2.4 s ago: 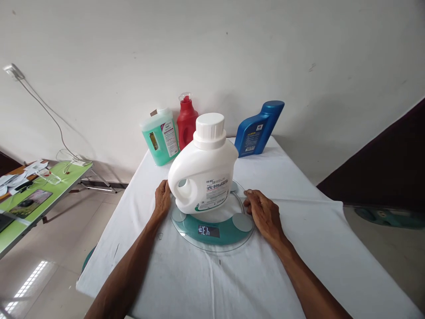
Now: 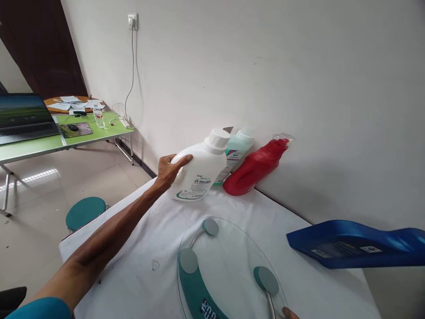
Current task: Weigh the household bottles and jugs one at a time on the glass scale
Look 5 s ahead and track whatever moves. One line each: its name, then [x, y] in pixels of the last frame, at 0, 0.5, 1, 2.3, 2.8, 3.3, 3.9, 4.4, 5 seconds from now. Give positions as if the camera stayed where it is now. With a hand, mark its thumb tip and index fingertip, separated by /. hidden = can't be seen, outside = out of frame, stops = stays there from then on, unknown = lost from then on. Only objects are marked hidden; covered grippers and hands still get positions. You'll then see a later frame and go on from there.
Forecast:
blue oil bottle: [355, 245] [355, 245] [355, 245] [258, 245] [266, 264] [262, 258] stops
left hand: [193, 154]/[178, 168] [190, 149]/[179, 155] [373, 249]/[344, 210] [275, 271]/[255, 231] [270, 288]/[254, 245] [204, 209]/[201, 212] stops

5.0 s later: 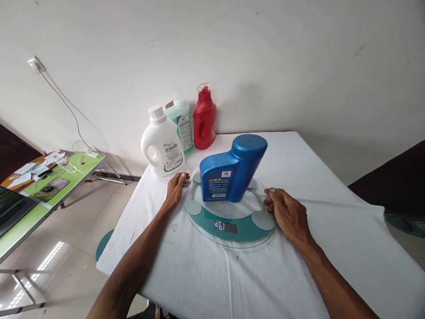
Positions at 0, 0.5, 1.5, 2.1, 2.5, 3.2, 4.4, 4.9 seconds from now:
blue oil bottle: [230, 171] [230, 171] [230, 171] [230, 171] [230, 171] [230, 171] [211, 166] [156, 177]
left hand: [184, 172]/[189, 177] [184, 172]/[189, 177] [185, 172]/[189, 177] [186, 173]/[189, 178] [187, 173]/[190, 177] [186, 173]/[189, 178] [212, 172]/[196, 157] [159, 180]/[147, 174]

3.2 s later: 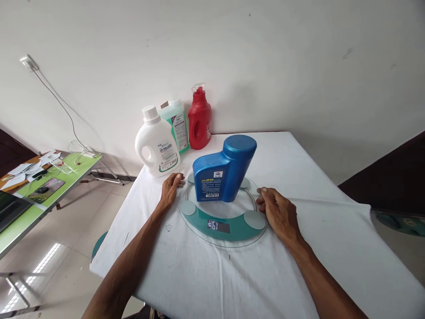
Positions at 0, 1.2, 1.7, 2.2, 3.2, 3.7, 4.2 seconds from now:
blue oil bottle: [222, 172] [204, 166] [150, 177] [156, 175] stops
red detergent jug: [199, 120] [199, 120] [199, 120] [199, 120] [203, 120] [211, 119] [219, 161]
left hand: [180, 173]/[184, 178] [204, 173]/[190, 158] [152, 180]/[142, 174] [158, 178]/[146, 173] [206, 114]/[200, 124] [211, 114]/[200, 133] [212, 157]/[192, 174]
right hand: [262, 188]/[256, 197] [261, 190]/[256, 198] [260, 189]/[255, 198] [263, 188]/[257, 199] [270, 185]/[262, 200] stops

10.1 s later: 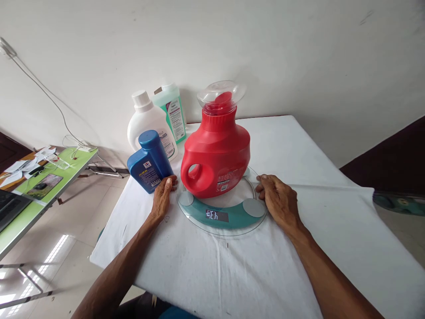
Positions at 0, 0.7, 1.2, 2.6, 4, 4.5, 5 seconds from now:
red detergent jug: [216, 152] [216, 152] [216, 152] [220, 155] hidden [273, 91] [273, 91]
left hand: [169, 177]/[178, 179] [170, 178]/[180, 180] [177, 179]/[180, 175] [188, 141]/[185, 165] unknown
right hand: [262, 174]/[258, 186] [261, 173]/[255, 183] [264, 173]/[256, 184] [268, 173]/[262, 187] [272, 179]/[258, 184] unknown

